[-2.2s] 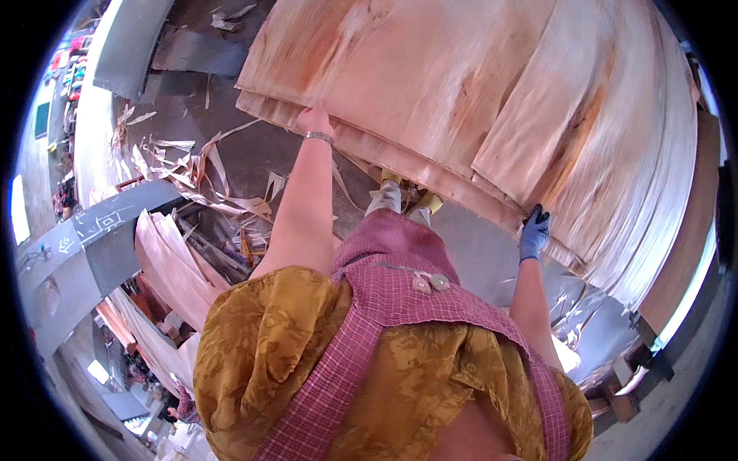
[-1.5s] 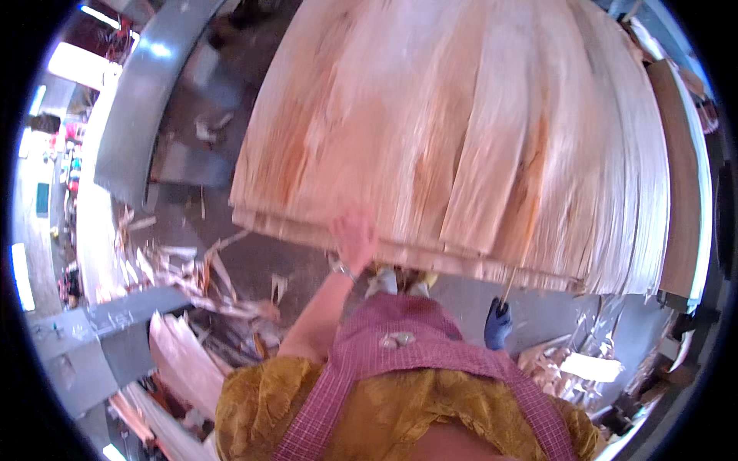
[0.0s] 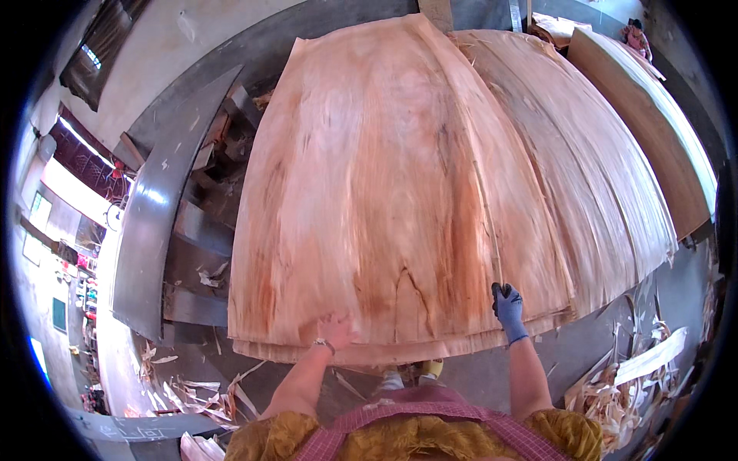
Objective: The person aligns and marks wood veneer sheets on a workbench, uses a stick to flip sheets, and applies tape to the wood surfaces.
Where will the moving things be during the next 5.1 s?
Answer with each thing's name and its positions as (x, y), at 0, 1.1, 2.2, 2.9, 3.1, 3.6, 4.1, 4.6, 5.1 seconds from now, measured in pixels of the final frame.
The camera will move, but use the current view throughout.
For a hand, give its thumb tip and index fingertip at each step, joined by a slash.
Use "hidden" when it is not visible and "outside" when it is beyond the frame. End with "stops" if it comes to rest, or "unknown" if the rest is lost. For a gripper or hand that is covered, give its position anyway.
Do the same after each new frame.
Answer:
long bamboo stick: (482, 196) (254, 156) (261, 261) (236, 266) (257, 272) (281, 288) (408, 326) (452, 313) (171, 266)
wide pale veneer sheet: (386, 190) (344, 220) stops
small dark knife: (497, 300) (293, 219) hidden hidden hidden hidden hidden hidden (230, 374)
left hand: (358, 335)/(351, 315) (310, 346)/(303, 325) (231, 376)/(226, 360) (198, 403)/(198, 400) (205, 413)/(205, 411) (211, 413)/(211, 409) (243, 407)/(246, 399) (233, 409)/(234, 402) (212, 409)/(214, 405)
right hand: (495, 287)/(497, 299) (279, 198)/(286, 197) (280, 309)/(283, 316) (253, 338)/(257, 347) (279, 369)/(288, 372) (304, 389)/(310, 392) (402, 419)/(408, 424) (419, 431)/(422, 437) (222, 358)/(227, 368)

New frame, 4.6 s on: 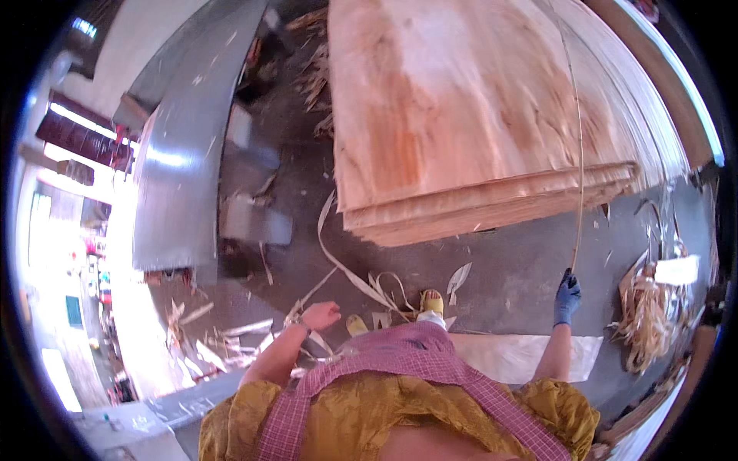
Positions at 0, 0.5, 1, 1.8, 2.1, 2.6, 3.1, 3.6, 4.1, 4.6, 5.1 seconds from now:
long bamboo stick: (579, 138) (261, 123) (159, 199) (115, 236) (125, 249) (137, 261) (139, 247) (139, 246) (138, 246) (129, 254) (120, 262)
veneer sheet with dark streaks and cracks: hidden hidden (101, 247) (101, 247) (101, 247) (152, 256) (157, 259) (156, 258) (149, 257) (135, 262) (141, 259)
small dark knife: hidden (348, 255) (202, 254) (133, 262) hidden hidden hidden hidden hidden hidden hidden
left hand: (339, 318)/(336, 311) (292, 338)/(292, 334) (201, 339)/(203, 343) (165, 344)/(169, 347) (130, 285)/(134, 284) (133, 288)/(134, 291) (135, 266)/(140, 267) (137, 261)/(140, 264) (137, 262)/(139, 266) (141, 279)/(142, 279) (128, 272)/(131, 275)
right hand: (568, 269)/(565, 282) (337, 234)/(342, 249) (189, 239)/(196, 249) (128, 255)/(130, 257) (132, 269)/(135, 271) (156, 251)/(161, 248) (141, 249)/(145, 248) (138, 246)/(143, 248) (135, 247)/(138, 239) (116, 246)/(118, 241) (125, 263)/(126, 263)

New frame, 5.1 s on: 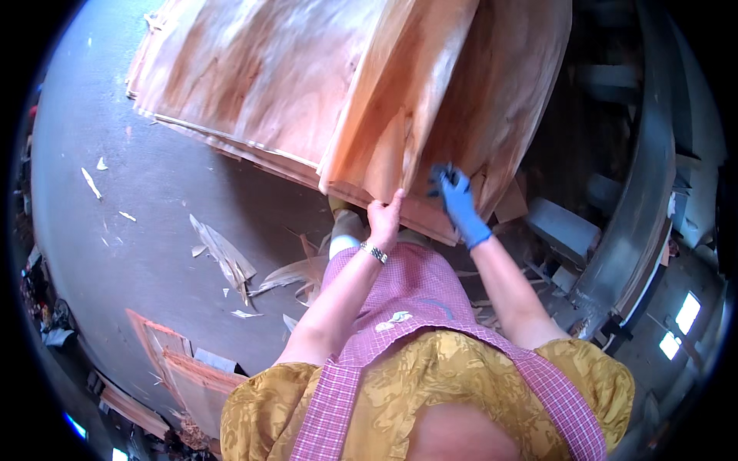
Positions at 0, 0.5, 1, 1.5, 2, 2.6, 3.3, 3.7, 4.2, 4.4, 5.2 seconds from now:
long bamboo stick: (508, 213) (494, 272) (566, 339) (597, 354) (617, 338) (612, 322) (607, 308) (602, 316) (605, 316) (607, 316) (612, 317)
veneer sheet with dark streaks and cracks: (311, 81) (340, 30) (597, 218) (644, 291) (658, 287) (649, 266) (643, 250) (641, 241) (646, 252) (648, 259) (634, 262)
small dark knife: hidden (518, 186) (581, 288) (609, 324) hidden hidden hidden hidden hidden hidden hidden
left hand: (402, 190)/(401, 198) (378, 212)/(393, 208) (270, 208)/(284, 194) (497, 223)/(494, 233) (592, 253)/(591, 248) (585, 251)/(582, 249) (570, 261)/(566, 259) (567, 265)/(563, 269) (591, 279)/(592, 274) (591, 281)/(594, 273) (582, 269)/(575, 266)
right hand: (439, 167)/(436, 165) (497, 187)/(492, 176) (572, 285)/(572, 277) (606, 323)/(606, 317) (622, 315)/(622, 311) (617, 290)/(616, 288) (606, 286)/(603, 283) (576, 314)/(576, 315) (595, 289)/(592, 288) (606, 293)/(603, 294) (591, 317)/(590, 317)

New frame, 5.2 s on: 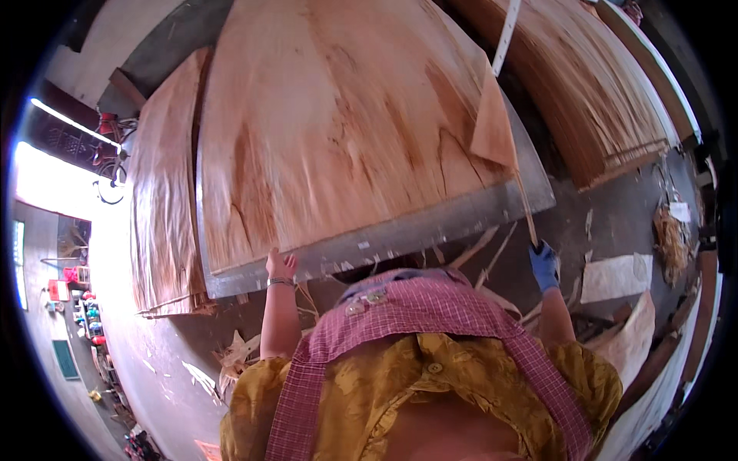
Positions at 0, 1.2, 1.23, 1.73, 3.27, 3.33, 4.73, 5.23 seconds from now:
long bamboo stick: (525, 205) (364, 161) stops
veneer sheet with dark streaks and cracks: (346, 121) (341, 144) (349, 139) (368, 161) stops
white tape strip: (506, 35) (506, 35) (506, 35) (506, 35) (418, 274) (407, 286) (377, 303) (468, 166)
small dark knife: hidden hidden hidden outside hidden hidden hidden (500, 180)
left hand: (278, 246)/(277, 251) (299, 245)/(308, 249) (302, 242)/(309, 246) (368, 49)/(373, 53) (371, 272)/(368, 274) (362, 281)/(358, 282) (377, 289)/(370, 283) (462, 192)/(448, 166)
right hand: (529, 244)/(536, 245) (413, 207)/(417, 212) (422, 205)/(426, 208) outside (447, 294)/(435, 283) (453, 290)/(444, 283) (386, 291)/(381, 286) (487, 167)/(484, 171)

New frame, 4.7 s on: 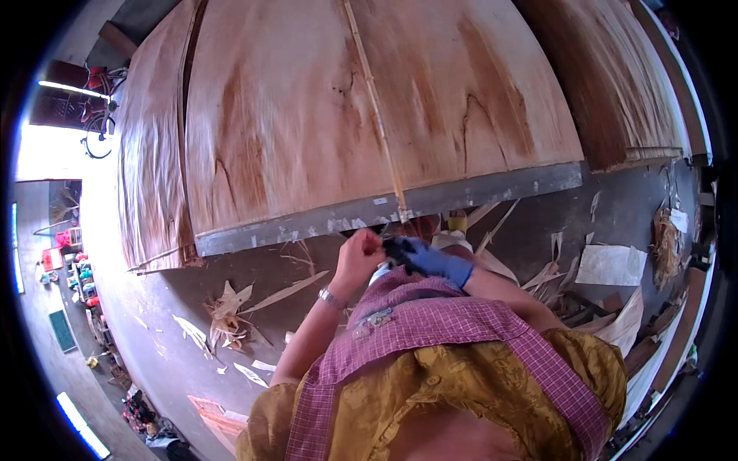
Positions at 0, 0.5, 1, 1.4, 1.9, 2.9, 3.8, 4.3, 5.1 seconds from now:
white tape strip: (382, 267) (485, 131) (463, 119) (473, 123) (517, 204) (475, 147) (254, 150) (280, 167) (309, 169)
small dark knife: hidden (527, 147) (502, 125) (498, 126) (511, 152) (495, 141) (256, 147) (238, 153) (264, 193)
left hand: (383, 252)/(376, 246) (486, 153)/(473, 122) (484, 135)/(471, 111) (476, 126)/(473, 104) (498, 172)/(495, 150) (468, 155)/(463, 130) (251, 185)/(227, 175) (231, 174)/(224, 155) (258, 221)/(246, 202)
right hand: (392, 255)/(387, 248) (515, 131)/(511, 134) (486, 114)/(485, 119) (489, 118)/(488, 123) (501, 154)/(501, 160) (488, 146)/(489, 147) (247, 154)/(250, 154) (230, 157)/(234, 159) (259, 198)/(266, 196)

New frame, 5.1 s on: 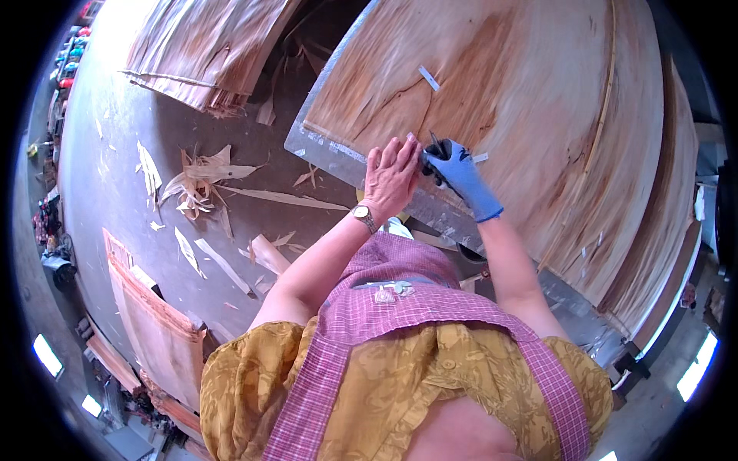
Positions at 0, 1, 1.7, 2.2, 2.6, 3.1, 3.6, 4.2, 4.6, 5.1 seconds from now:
white tape strip: (475, 159) (393, 130) (227, 76) (247, 56) (245, 48) (243, 56) (238, 58) (241, 49) stops
small dark knife: (437, 150) (422, 166) (234, 86) (256, 56) (254, 45) (250, 57) (249, 52) (248, 46) (246, 45) (251, 48)
left hand: (412, 174)/(420, 146) (395, 144)/(395, 116) (231, 75)/(226, 65) (234, 62)/(234, 52) (234, 54)/(233, 51) (224, 73)/(221, 61) (233, 80)/(228, 67) (237, 67)/(234, 51) stops
right hand: (429, 151)/(433, 152) (401, 136)/(398, 136) (226, 75)/(232, 80) (249, 56)/(251, 59) (246, 48)/(249, 51) (243, 56)/(245, 59) (241, 57)/(243, 59) (242, 48)/(244, 50) (239, 47)/(241, 49) (244, 47)/(247, 49)

